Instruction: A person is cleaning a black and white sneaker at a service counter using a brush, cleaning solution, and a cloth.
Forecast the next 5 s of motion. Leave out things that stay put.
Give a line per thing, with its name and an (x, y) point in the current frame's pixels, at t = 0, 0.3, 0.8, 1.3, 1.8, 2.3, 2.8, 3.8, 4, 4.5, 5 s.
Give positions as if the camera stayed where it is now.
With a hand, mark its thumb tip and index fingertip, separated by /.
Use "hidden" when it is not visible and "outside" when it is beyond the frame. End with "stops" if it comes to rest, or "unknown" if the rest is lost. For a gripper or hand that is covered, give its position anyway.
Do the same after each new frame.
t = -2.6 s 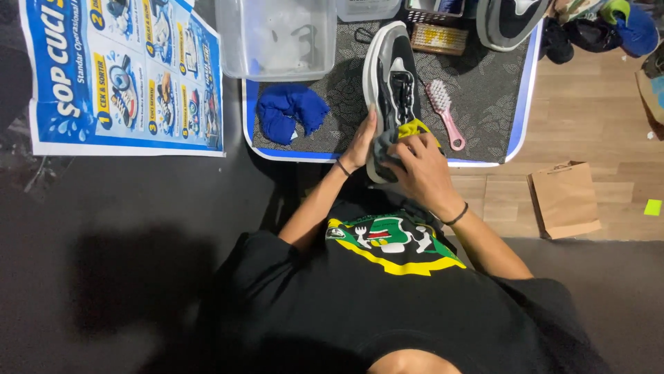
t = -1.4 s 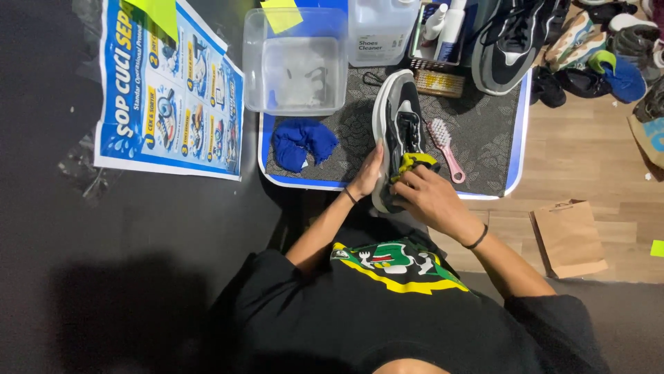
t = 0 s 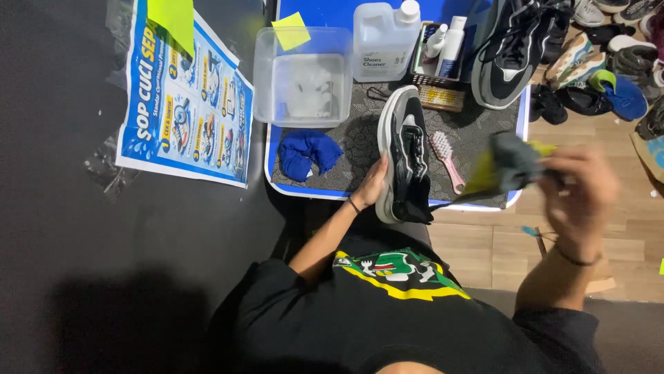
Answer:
gray and yellow cloth: (506, 166) (542, 146) (475, 140) stops
pink brush with white bristles: (447, 160) (447, 160) (447, 160) (457, 164) (471, 172) (483, 139) (333, 97) (310, 86) (309, 85) (310, 88) (309, 81)
right hand: (537, 167)/(539, 165) (552, 139)/(560, 134) (473, 176)/(483, 157) (462, 188)/(473, 176) (484, 181)/(481, 183) (523, 148)/(517, 158) (348, 101)/(343, 102) (323, 96)/(325, 101) (323, 96)/(325, 102) (322, 98)/(326, 104) (322, 88)/(322, 86)

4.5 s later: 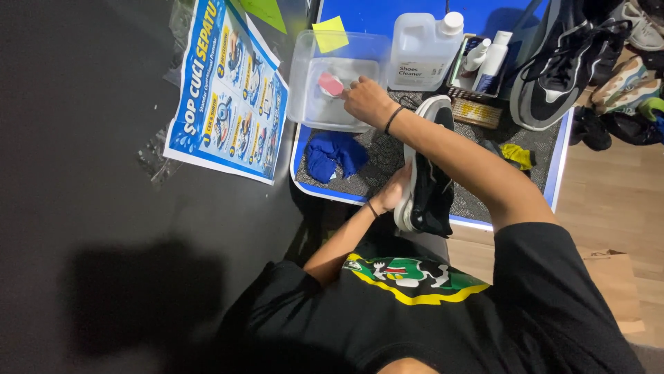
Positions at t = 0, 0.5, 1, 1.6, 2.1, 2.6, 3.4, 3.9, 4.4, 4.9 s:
black and white sneaker: (428, 169) (425, 167) (429, 168) (429, 167) (429, 168) (429, 167) (430, 166) (418, 160) (420, 165) (417, 159)
pink brush with white bristles: (342, 90) (343, 83) (358, 68) (375, 52) (375, 47) (382, 49) (381, 49) (385, 53) (386, 51) (390, 67)
left hand: (407, 163)/(430, 159) (408, 167)/(425, 154) (408, 162)/(428, 161) (409, 165)/(424, 154) (409, 162)/(431, 163) (408, 161)/(429, 159) (409, 161)/(430, 159) (393, 153)/(435, 161) (399, 150)/(436, 161) (412, 155)/(399, 139)
right hand: (354, 101)/(356, 108) (354, 92)/(355, 89) (371, 62)/(379, 63) (389, 45)/(396, 41) (384, 42)/(399, 37) (387, 44)/(407, 45) (393, 40)/(411, 49) (411, 45)/(417, 57) (410, 48)/(413, 59) (413, 66)/(410, 72)

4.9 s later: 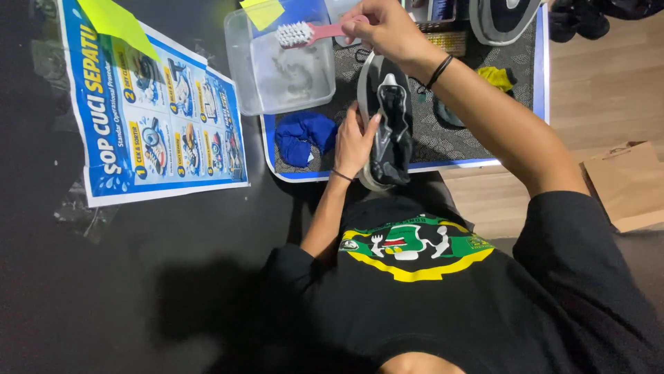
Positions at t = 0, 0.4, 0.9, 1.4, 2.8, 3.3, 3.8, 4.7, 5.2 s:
black and white sneaker: (386, 121) (378, 118) (381, 119) (381, 121) (371, 121) (378, 121) stops
pink brush with white bristles: (322, 32) (317, 31) (313, 30) (311, 31) hidden (279, 73) (315, 58) (327, 60) (317, 48)
left hand: (379, 118)/(362, 104) (384, 133)/(373, 123) (394, 120)/(383, 113) (399, 122)/(385, 124) (370, 118)/(371, 103) (373, 119)/(378, 101) stops
right hand: (344, 24)/(343, 32) (340, 22)/(340, 30) (334, 23)/(335, 26) (335, 39)/(322, 34) (276, 81)/(272, 83) (280, 74)/(285, 75) (339, 47)/(345, 49) (342, 61)/(350, 55) (329, 46)/(349, 41)

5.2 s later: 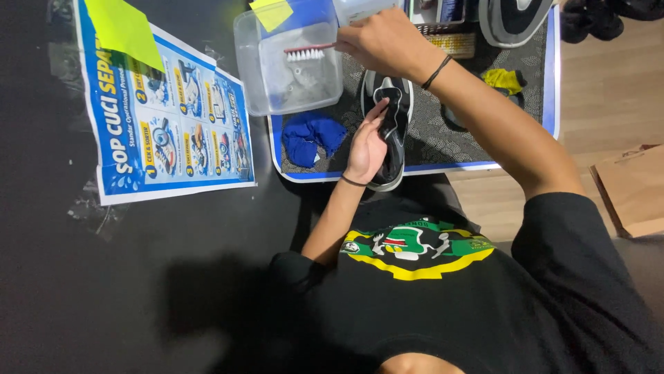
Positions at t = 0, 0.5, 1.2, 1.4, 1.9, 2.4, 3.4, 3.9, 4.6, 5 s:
pink brush with white bristles: (325, 48) (334, 52) (318, 33) (327, 48) (324, 47) (317, 61) (355, 49) (406, 100) (405, 89) (400, 153)
left hand: (379, 119)/(388, 99) (379, 120)/(388, 99) (379, 119)/(388, 99) (379, 119)/(388, 99) (378, 118)/(387, 98) (379, 118)/(388, 99) (387, 122)/(387, 98) (383, 125)/(383, 98) (377, 131)/(380, 100) (369, 130)/(377, 98)
right hand: (337, 46)/(357, 41) (339, 48)/(359, 42) (341, 40)/(345, 35) (342, 48)/(354, 42) (337, 45)/(346, 39) (339, 61)/(347, 58) (370, 59)/(370, 55) (419, 121)/(408, 97) (415, 109)/(405, 84) (410, 173)/(399, 152)

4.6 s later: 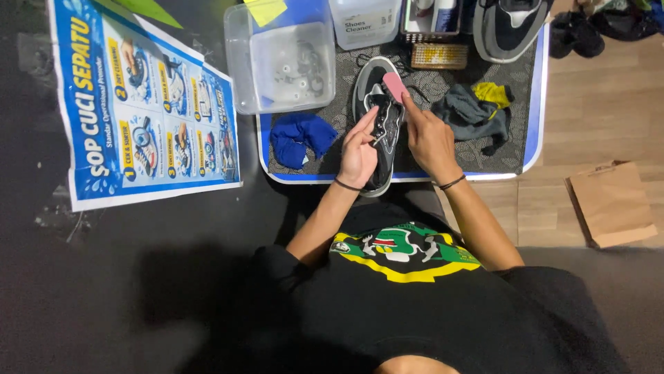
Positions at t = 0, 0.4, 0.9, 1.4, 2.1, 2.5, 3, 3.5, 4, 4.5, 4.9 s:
pink brush with white bristles: (403, 100) (394, 164) (395, 131) (398, 106) (398, 112) (397, 141) (393, 154) (398, 109) (393, 117) (398, 165) (404, 115)
left hand: (371, 139)/(375, 107) (364, 137)/(373, 105) (364, 136)/(373, 106) (358, 133)/(373, 103) (347, 128)/(370, 104) (347, 124)/(372, 102) (344, 125)/(370, 102) (344, 123)/(368, 102) stops
right hand: (411, 120)/(403, 94) (403, 184)/(393, 162) (402, 153)/(393, 126) (405, 130)/(396, 104) (405, 137)/(397, 110) (406, 162)/(393, 140) (407, 171)/(393, 146) (405, 130)/(394, 106) (404, 137)/(390, 118) (407, 185)/(394, 165) (407, 140)/(400, 116)

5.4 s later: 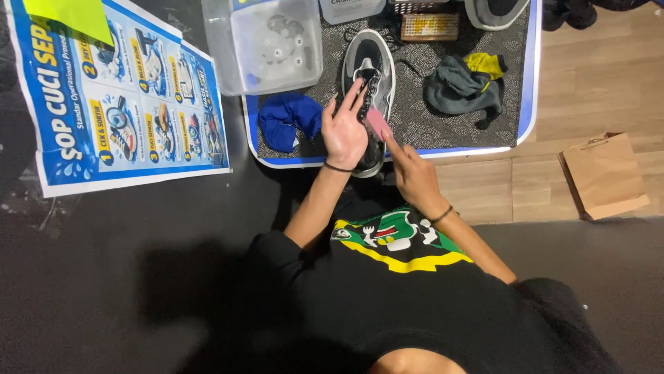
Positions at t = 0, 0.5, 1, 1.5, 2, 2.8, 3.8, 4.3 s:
pink brush with white bristles: (387, 136) (394, 163) (400, 121) (393, 135) (397, 160) (407, 127) (398, 138) (396, 85)
left hand: (333, 100)/(356, 80) (336, 100)/(357, 80) (357, 117)/(369, 102) (357, 121)/(368, 106) (359, 124)/(365, 115) (363, 121)/(364, 114) (362, 111)/(370, 97) (359, 100)/(372, 84)
right hand: (397, 157)/(384, 136) (402, 181)/(389, 162) (405, 147)/(394, 122) (402, 158)/(389, 136) (407, 177)/(394, 157) (412, 152)/(402, 130) (403, 161)/(395, 130) (402, 109)/(393, 82)

